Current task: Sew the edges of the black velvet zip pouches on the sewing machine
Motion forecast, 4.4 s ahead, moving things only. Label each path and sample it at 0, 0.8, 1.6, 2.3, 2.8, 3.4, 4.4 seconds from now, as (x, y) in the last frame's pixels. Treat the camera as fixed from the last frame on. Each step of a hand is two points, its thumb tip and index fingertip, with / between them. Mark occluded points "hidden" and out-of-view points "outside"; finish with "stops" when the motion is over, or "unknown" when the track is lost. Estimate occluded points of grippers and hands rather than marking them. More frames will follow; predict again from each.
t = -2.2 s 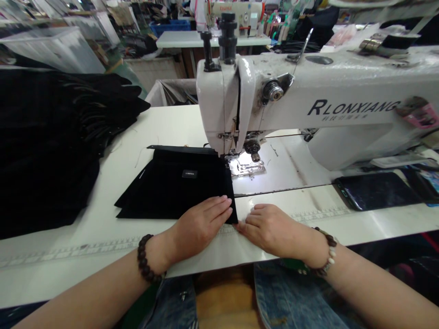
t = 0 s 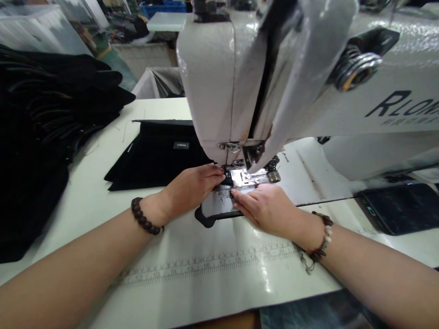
black velvet zip pouch: (171, 156) (169, 154) (173, 264) (207, 284) (211, 305) (189, 293) (189, 299)
left hand: (219, 180)/(225, 180) (219, 172)/(224, 174) (214, 190)/(219, 186) (228, 205)/(235, 196) (233, 273)/(238, 226) outside outside
right hand: (235, 204)/(232, 192) (235, 205)/(235, 196) (240, 203)/(241, 200) (245, 204)/(239, 199) (270, 259)/(264, 267) outside outside

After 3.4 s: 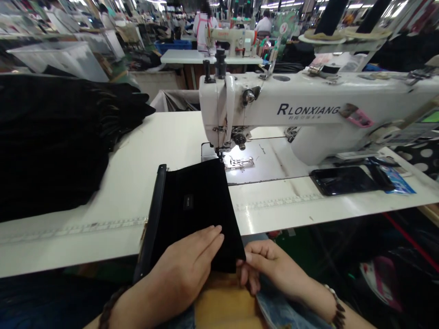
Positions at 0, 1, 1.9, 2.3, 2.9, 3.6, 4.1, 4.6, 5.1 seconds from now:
black velvet zip pouch: (193, 215) (194, 217) (193, 217) (194, 217) (193, 217) (194, 216) (192, 191) (190, 169) (189, 151)
left hand: (204, 253)/(222, 238) (216, 264)/(235, 257) (222, 268)/(235, 265) (223, 268)/(236, 264) (225, 276)/(233, 265) (224, 282)/(238, 273) (221, 236)/(219, 241) (214, 199)/(219, 203) (215, 173)/(216, 180)
right hand: (242, 250)/(242, 268) (225, 263)/(238, 279) (227, 273)/(239, 282) (233, 277)/(240, 285) (236, 265)/(242, 283) (257, 281)/(245, 281) (236, 236)/(235, 240) (229, 201)/(230, 207) (226, 179)/(224, 180)

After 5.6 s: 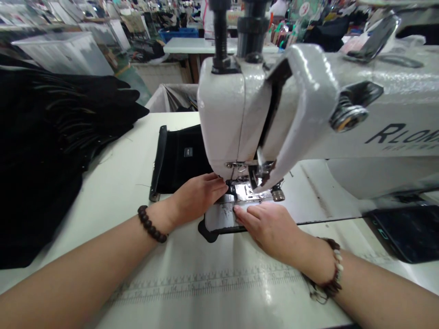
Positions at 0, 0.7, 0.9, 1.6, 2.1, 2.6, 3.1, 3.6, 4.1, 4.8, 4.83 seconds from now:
black velvet zip pouch: (184, 162) (183, 160) (185, 151) (149, 259) (160, 317) (170, 289) (173, 245) (177, 205) (172, 190) (176, 192) (176, 190)
left hand: (222, 189)/(224, 193) (220, 186)/(226, 187) (205, 181)/(203, 178) (185, 311)/(213, 272) outside/(255, 317) outside/(250, 292) (225, 267)/(241, 247) (226, 222)/(235, 216) (224, 206)/(230, 203) (221, 218)/(232, 206) (221, 216)/(232, 205)
right hand: (241, 217)/(238, 213) (238, 217)/(237, 213) (239, 218)/(237, 214) outside/(226, 315) outside outside (258, 286)/(247, 287) (243, 225)/(245, 232) unknown

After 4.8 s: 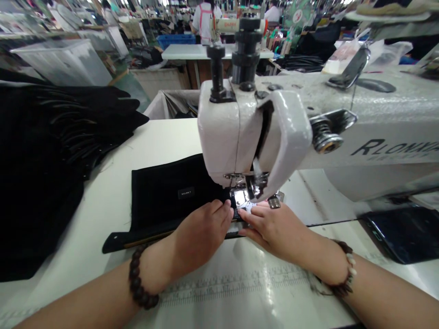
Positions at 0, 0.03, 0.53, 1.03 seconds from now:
black velvet zip pouch: (177, 199) (177, 198) (177, 188) (176, 186)
left hand: (221, 224)/(232, 212) (221, 222)/(232, 211) (222, 205)/(231, 201) (224, 207)/(231, 203)
right hand: (240, 229)/(240, 213) (240, 228)/(240, 211) (240, 216)/(238, 201) (240, 215)/(238, 200)

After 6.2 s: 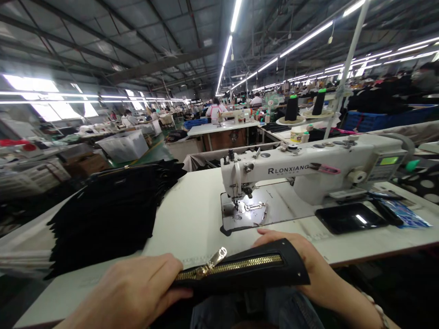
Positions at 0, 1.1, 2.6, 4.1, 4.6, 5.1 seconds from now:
black velvet zip pouch: (230, 274) (218, 267) (215, 264) (219, 235) stops
left hand: (184, 290)/(173, 280) (228, 232)/(230, 238) (224, 224)/(222, 229) (231, 200)/(235, 201) unknown
right hand: (268, 267)/(264, 278) (238, 249)/(253, 264) (241, 248)/(236, 248) (243, 224)/(243, 228) stops

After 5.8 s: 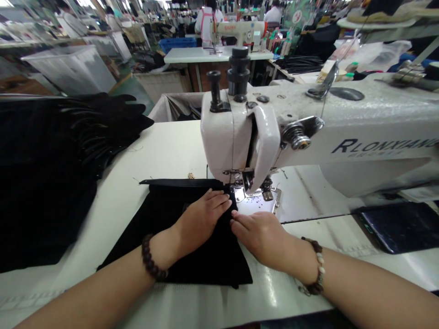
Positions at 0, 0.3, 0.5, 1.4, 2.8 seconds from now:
black velvet zip pouch: (187, 233) (185, 219) (185, 212) (186, 220) (184, 213)
left hand: (219, 209)/(231, 204) (223, 198)/(231, 198) (223, 196)/(231, 195) (207, 194)/(198, 216) (229, 257)/(241, 252)
right hand: (237, 229)/(236, 232) (238, 216)/(236, 221) (238, 213)/(232, 216) (243, 234)/(242, 219) (251, 264)/(256, 270)

